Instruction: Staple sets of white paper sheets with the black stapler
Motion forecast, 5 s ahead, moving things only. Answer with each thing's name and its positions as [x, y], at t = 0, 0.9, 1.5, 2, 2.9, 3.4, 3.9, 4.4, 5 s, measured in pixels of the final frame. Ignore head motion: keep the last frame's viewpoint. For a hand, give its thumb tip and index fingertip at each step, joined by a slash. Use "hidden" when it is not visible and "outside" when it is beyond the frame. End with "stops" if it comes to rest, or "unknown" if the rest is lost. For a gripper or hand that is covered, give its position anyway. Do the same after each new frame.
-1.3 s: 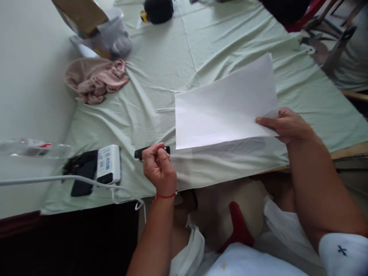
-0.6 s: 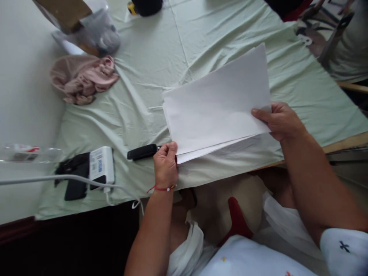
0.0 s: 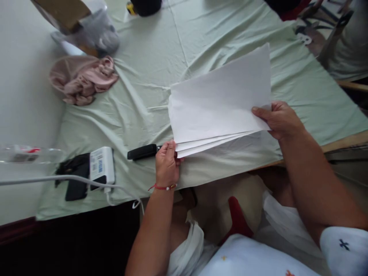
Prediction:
stack of white paper sheets: [220, 109] [223, 112] [220, 114] [220, 115] [226, 102] [218, 83] [221, 114] [225, 107] [225, 101]
right hand: [249, 110]/[254, 111] [253, 113]/[260, 114] [250, 115]/[255, 116] [250, 114]/[256, 116] [258, 106]/[265, 109] [260, 113]/[266, 105] [250, 120]/[258, 109] [250, 117]/[255, 112] [250, 112]/[255, 107]

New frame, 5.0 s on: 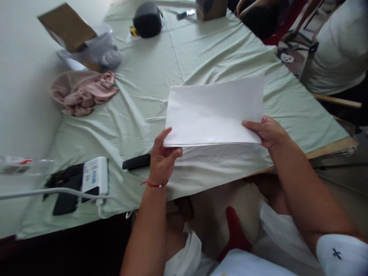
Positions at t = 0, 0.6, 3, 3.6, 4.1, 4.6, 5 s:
stack of white paper sheets: [216, 113] [216, 114] [204, 122] [212, 128] [208, 131] [200, 122] [202, 116]
left hand: [183, 148]/[170, 129] [175, 139]/[170, 132] [181, 144]/[180, 143] unknown
right hand: [239, 123]/[244, 118] [238, 125]/[243, 120] [236, 117]/[237, 117] [235, 133]/[237, 123] [235, 132]/[238, 124] [238, 118]/[241, 126] [242, 114]/[247, 123]

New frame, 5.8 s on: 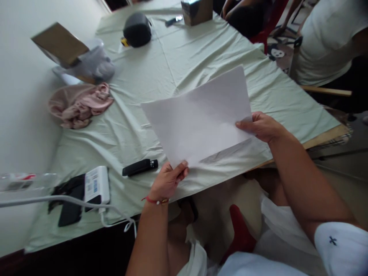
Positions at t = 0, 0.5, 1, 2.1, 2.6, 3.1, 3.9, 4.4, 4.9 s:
stack of white paper sheets: [202, 117] [206, 126] [191, 133] [187, 133] [190, 129] [205, 112] [201, 121] [196, 135] [205, 125]
left hand: [191, 160]/[184, 172] [179, 160]/[176, 166] [110, 174]/[115, 170] [139, 160]/[147, 156] [136, 162]/[142, 160] [183, 168]/[182, 157] [150, 152]/[165, 154] [169, 153]/[169, 155] [171, 152]/[172, 159]
right hand: [234, 125]/[237, 126] [231, 127]/[236, 128] [217, 134]/[220, 135] [209, 135]/[213, 136] [214, 131]/[216, 134] [229, 121]/[229, 120] [228, 129]/[229, 128] [221, 124]/[222, 122] [227, 115]/[230, 114]

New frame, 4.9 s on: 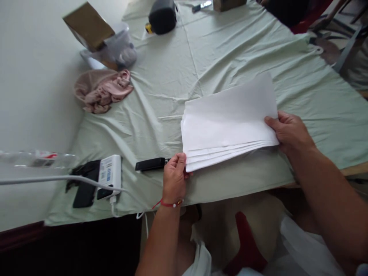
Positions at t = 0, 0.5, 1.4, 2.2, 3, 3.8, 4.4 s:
stack of white paper sheets: [230, 125] [235, 117] [223, 130] [225, 121] [223, 119] [236, 133] [229, 119]
left hand: [190, 152]/[188, 159] [192, 141]/[190, 152] [195, 148]/[189, 141] [192, 152]/[181, 152] [197, 152]/[186, 141] [198, 161]/[193, 158] [200, 150]/[193, 141]
right hand: [258, 117]/[260, 116] [266, 111]/[267, 111] [264, 130]/[261, 122] [264, 132]/[269, 120] [262, 132]/[266, 125] [277, 123]/[272, 127] [271, 122]/[270, 126]

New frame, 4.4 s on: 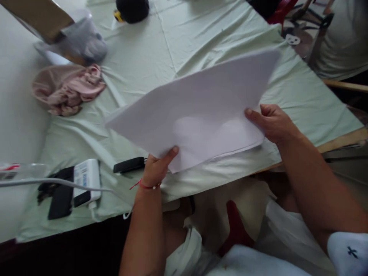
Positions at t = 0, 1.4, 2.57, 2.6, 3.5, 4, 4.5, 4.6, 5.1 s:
stack of white paper sheets: [204, 113] [208, 134] [216, 104] [217, 105] [216, 108] [219, 104] [214, 109] [215, 107] [209, 117]
left hand: [178, 146]/[173, 138] [181, 156]/[174, 154] [171, 146]/[174, 142] [172, 147]/[174, 142] [164, 137]/[159, 135] [159, 133]/[161, 135] [163, 135]/[156, 132] [165, 135]/[158, 130] [170, 138]/[172, 137]
right hand: [243, 113]/[244, 118] [236, 130]/[245, 126] [243, 112]/[248, 111] [243, 112]/[248, 111] [239, 116]/[244, 112] [241, 113]/[248, 111] [240, 115]/[245, 115] [240, 114]/[247, 115] [239, 119]/[247, 120]

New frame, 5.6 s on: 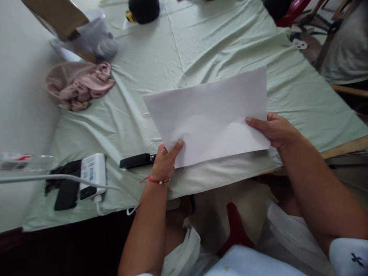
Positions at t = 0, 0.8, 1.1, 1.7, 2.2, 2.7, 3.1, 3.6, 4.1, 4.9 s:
stack of white paper sheets: [213, 119] [213, 131] [216, 133] [217, 125] [202, 132] [199, 132] [199, 129] [201, 127] [216, 128] [217, 126]
left hand: [185, 140]/[182, 137] [180, 146]/[181, 144] [185, 151]/[188, 150] [115, 159]/[119, 153] [133, 152]/[140, 150] [138, 152]/[145, 148] [141, 154]/[144, 148] [133, 153]/[129, 148] [174, 149]/[175, 145] [182, 148]/[178, 150]
right hand: [242, 121]/[246, 120] [242, 130]/[243, 129] [241, 133]/[246, 133] [235, 132]/[238, 128] [221, 137]/[224, 134] [217, 137]/[219, 135] [217, 135]/[219, 134] [221, 131]/[223, 129] [243, 128]/[247, 126] [244, 121]/[247, 117]

